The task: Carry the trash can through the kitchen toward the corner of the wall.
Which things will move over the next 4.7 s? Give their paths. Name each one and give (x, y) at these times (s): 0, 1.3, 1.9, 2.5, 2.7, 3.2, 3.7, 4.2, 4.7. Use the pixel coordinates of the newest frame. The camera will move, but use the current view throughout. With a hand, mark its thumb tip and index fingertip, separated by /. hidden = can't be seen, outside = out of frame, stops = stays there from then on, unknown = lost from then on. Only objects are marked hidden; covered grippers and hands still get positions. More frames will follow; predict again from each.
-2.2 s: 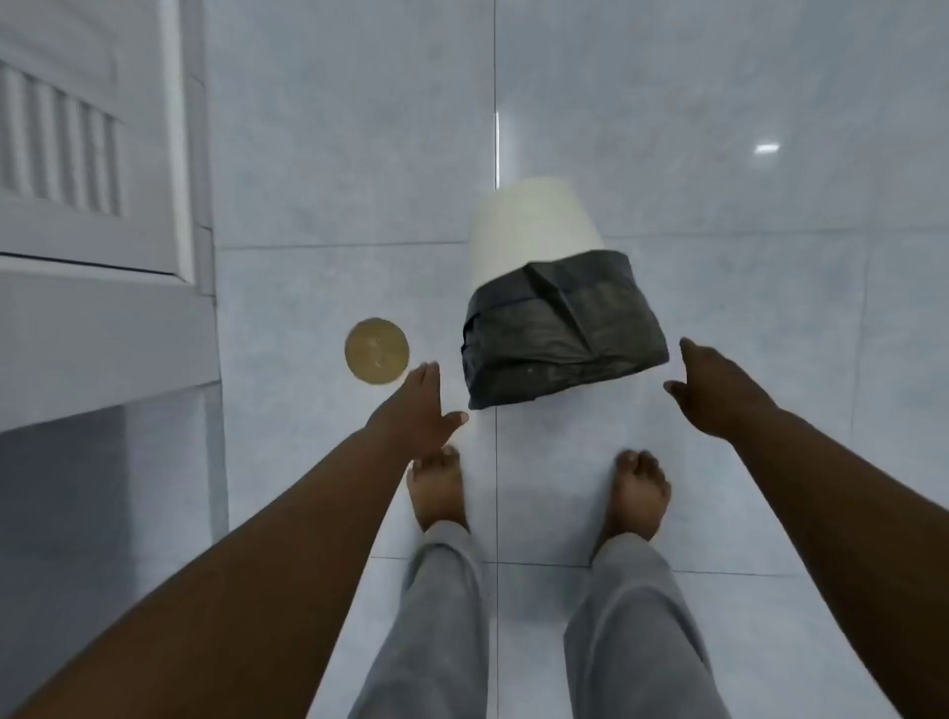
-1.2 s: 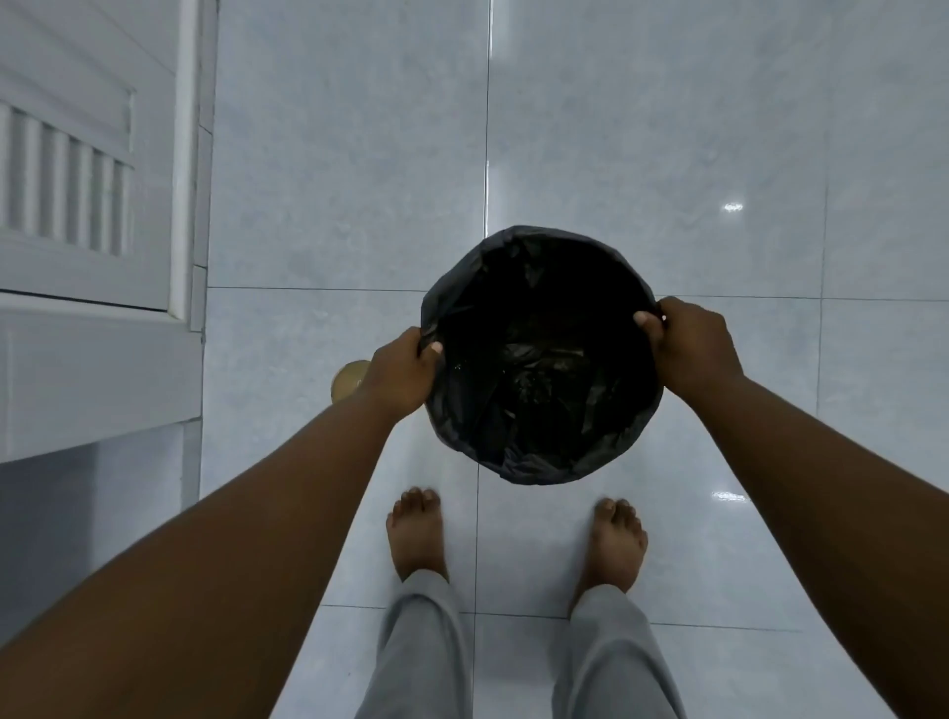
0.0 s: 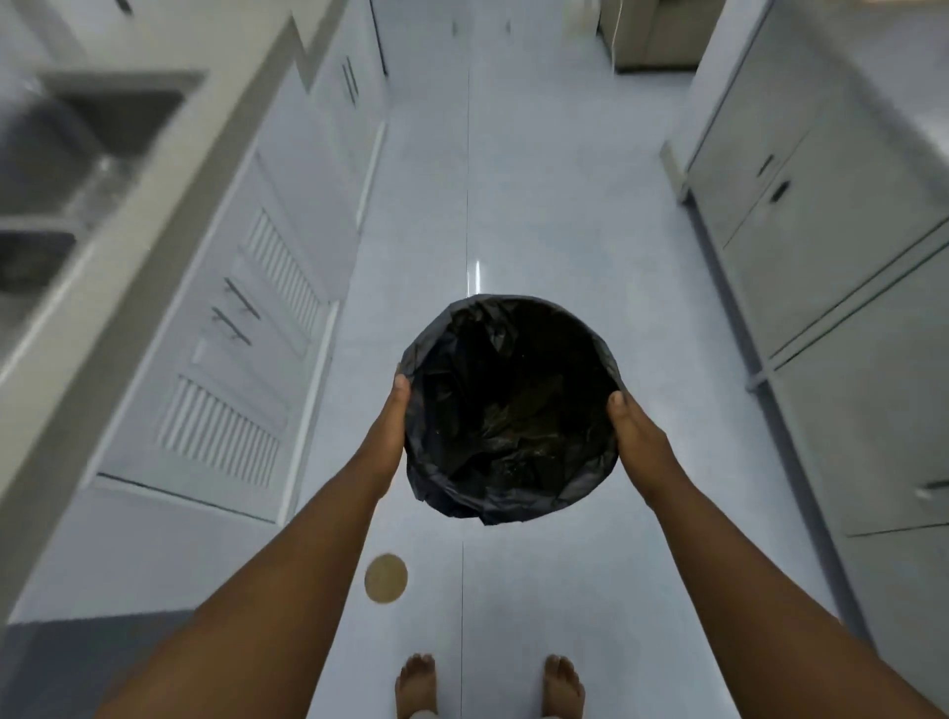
white trash can with black liner: (512, 408) (564, 51) outside outside outside outside outside outside outside
left hand: (400, 370)/(430, 366) outside outside outside outside outside outside outside outside
right hand: (613, 389)/(597, 376) outside outside outside outside outside outside outside outside

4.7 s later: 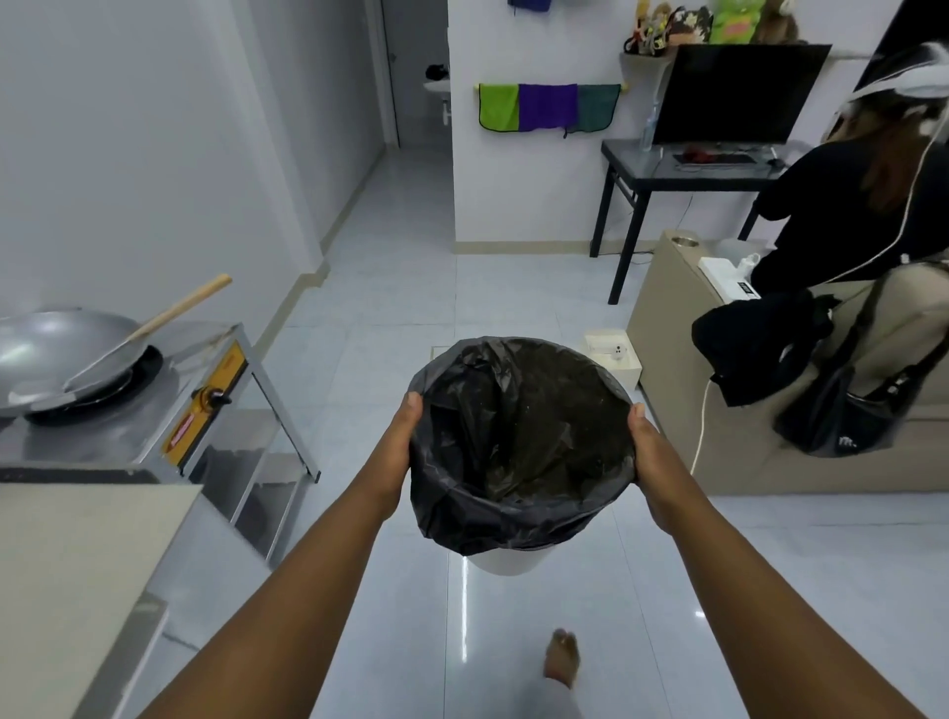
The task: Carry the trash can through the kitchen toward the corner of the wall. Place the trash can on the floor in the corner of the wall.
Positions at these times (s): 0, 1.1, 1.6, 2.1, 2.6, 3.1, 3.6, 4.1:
white trash can with black liner: (520, 449) (471, 215) (412, 184) (355, 178) (305, 211) (301, 263) (321, 332) (328, 346)
left hand: (417, 388)/(448, 387) (422, 190)/(434, 204) (368, 163)/(374, 176) (321, 159)/(316, 180) (273, 202)/(269, 221) (274, 265)/(278, 282) (299, 343)/(304, 348) (310, 360)/(319, 376)
right hand: (637, 398)/(601, 398) (519, 187)/(514, 206) (448, 155)/(443, 176) (376, 151)/(370, 171) (314, 186)/(313, 204) (305, 245)/(305, 258) (318, 317)/(321, 327) (327, 325)/(333, 336)

